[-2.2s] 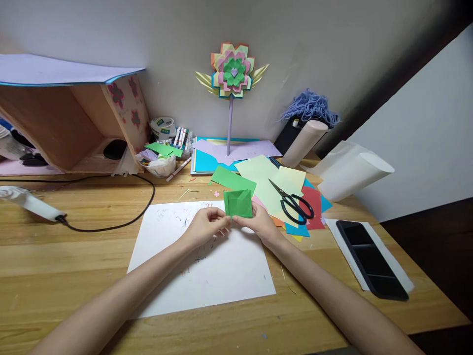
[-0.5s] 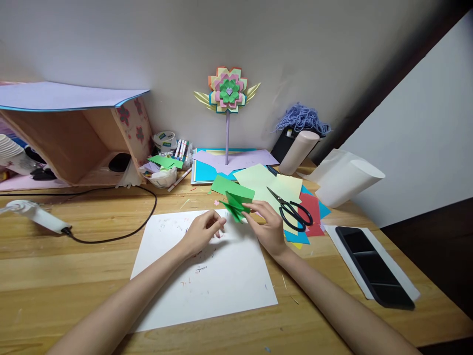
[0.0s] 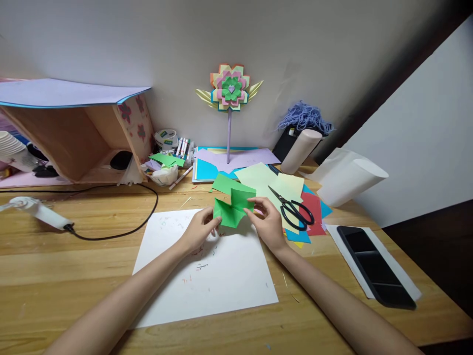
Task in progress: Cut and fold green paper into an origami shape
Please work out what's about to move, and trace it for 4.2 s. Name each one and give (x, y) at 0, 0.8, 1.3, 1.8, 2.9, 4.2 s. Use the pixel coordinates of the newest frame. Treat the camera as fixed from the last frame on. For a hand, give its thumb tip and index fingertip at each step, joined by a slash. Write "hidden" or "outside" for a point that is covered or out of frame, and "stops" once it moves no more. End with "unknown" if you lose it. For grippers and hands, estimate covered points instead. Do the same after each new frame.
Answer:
folded green origami paper: (232, 208) (232, 209) (234, 207) (233, 224) (233, 223) (237, 222)
left hand: (222, 217)/(221, 223) (207, 214)/(215, 207) (207, 207)/(214, 205) (232, 224)/(228, 209) (231, 221)/(227, 209) (205, 196)/(237, 211)
right hand: (247, 210)/(248, 202) (244, 211)/(238, 207) (245, 210)/(240, 205) (238, 217)/(237, 215) (239, 218)/(235, 214) (255, 217)/(244, 218)

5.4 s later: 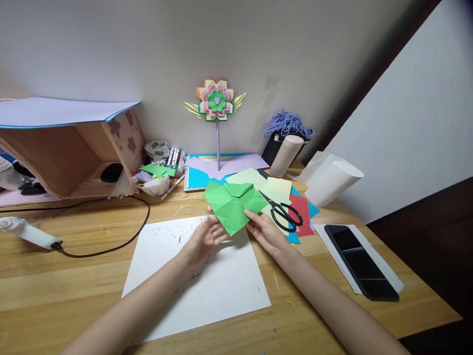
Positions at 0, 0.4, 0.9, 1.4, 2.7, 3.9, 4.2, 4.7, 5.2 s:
folded green origami paper: (234, 204) (232, 202) (213, 199) (190, 207) stops
black-handled scissors: (279, 211) (279, 211) (275, 207) (229, 243) (223, 245) stops
left hand: (214, 214)/(228, 215) (239, 213)/(235, 204) (216, 211)/(212, 203) (194, 216)/(195, 209) (192, 216)/(191, 206) (194, 218)/(196, 210) stops
right hand: (246, 211)/(242, 205) (255, 207)/(247, 206) (277, 213)/(279, 208) (240, 224)/(221, 259) (227, 230)/(219, 259) (233, 227)/(222, 258) (231, 230)/(222, 258) stops

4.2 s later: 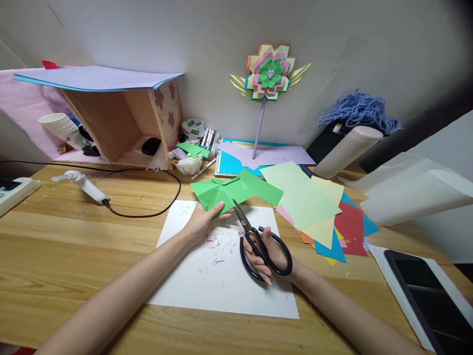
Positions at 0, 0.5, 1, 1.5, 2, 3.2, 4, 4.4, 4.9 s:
black-handled scissors: (255, 239) (255, 239) (255, 238) (255, 238) (255, 237) (253, 231) stops
right hand: (266, 225)/(249, 251) (268, 225)/(250, 251) (267, 227)/(250, 251) (267, 225)/(250, 251) (267, 226)/(249, 251) (267, 217)/(245, 243) (265, 218)/(246, 244) (267, 217)/(247, 244) (269, 215)/(248, 243)

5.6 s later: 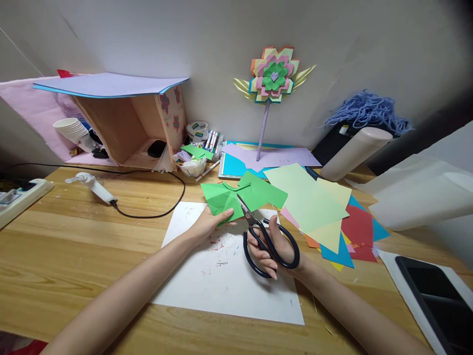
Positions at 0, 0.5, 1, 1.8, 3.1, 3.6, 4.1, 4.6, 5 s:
folded green origami paper: (232, 198) (233, 198) (233, 199) (232, 195) (215, 247) (236, 191) (231, 195) (176, 174) (180, 177)
black-handled scissors: (259, 230) (260, 230) (259, 230) (260, 230) (258, 212) (279, 205) (267, 208) (255, 222) (248, 224)
left hand: (233, 211)/(236, 200) (234, 212)/(236, 202) (234, 213)/(237, 204) (226, 199)/(231, 198) (222, 218)/(228, 206) (252, 234)/(251, 249) (231, 200)/(229, 206) (194, 173)/(187, 184) (199, 177)/(191, 189)
right hand: (273, 212)/(255, 245) (270, 216)/(254, 245) (272, 217)/(254, 246) (272, 218)/(252, 247) (236, 231)/(246, 225) (259, 195)/(266, 197) (249, 201)/(254, 204) (239, 231)/(247, 223) (235, 240)/(257, 237)

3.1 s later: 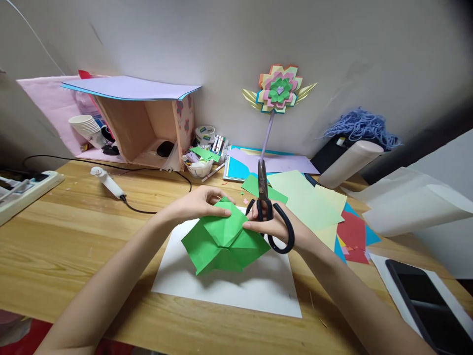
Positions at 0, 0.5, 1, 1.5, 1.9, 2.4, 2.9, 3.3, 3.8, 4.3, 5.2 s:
folded green origami paper: (224, 240) (244, 190) (240, 193) (193, 171) (196, 174) (197, 173) (202, 177) (206, 183) stops
black-handled scissors: (265, 209) (283, 204) (273, 206) (261, 219) (254, 221) (255, 221) (256, 223) (257, 227) stops
left hand: (232, 213)/(236, 203) (260, 227)/(257, 242) (240, 197)/(238, 204) (209, 170)/(202, 181) (214, 175)/(206, 185) (212, 172)/(205, 184) (219, 178)/(209, 191) stops
right hand: (245, 225)/(253, 221) (265, 195)/(271, 197) (257, 199)/(260, 202) (247, 226)/(253, 220) (242, 234)/(261, 233) (240, 234)/(261, 234) (242, 234)/(260, 236) (254, 228)/(252, 243) (256, 226)/(251, 246) (251, 230)/(253, 245) (250, 229)/(254, 244)

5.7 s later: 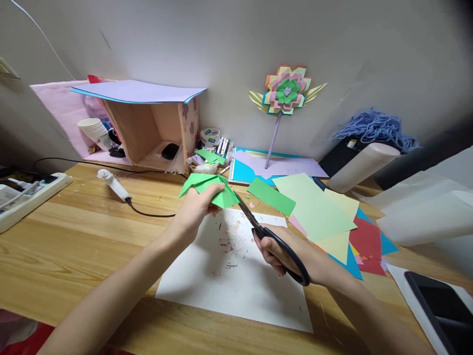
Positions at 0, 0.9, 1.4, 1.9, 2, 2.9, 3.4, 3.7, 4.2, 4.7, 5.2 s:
folded green origami paper: (210, 187) (211, 189) (210, 187) (210, 187) (210, 186) (213, 189) (214, 191) (215, 193) stops

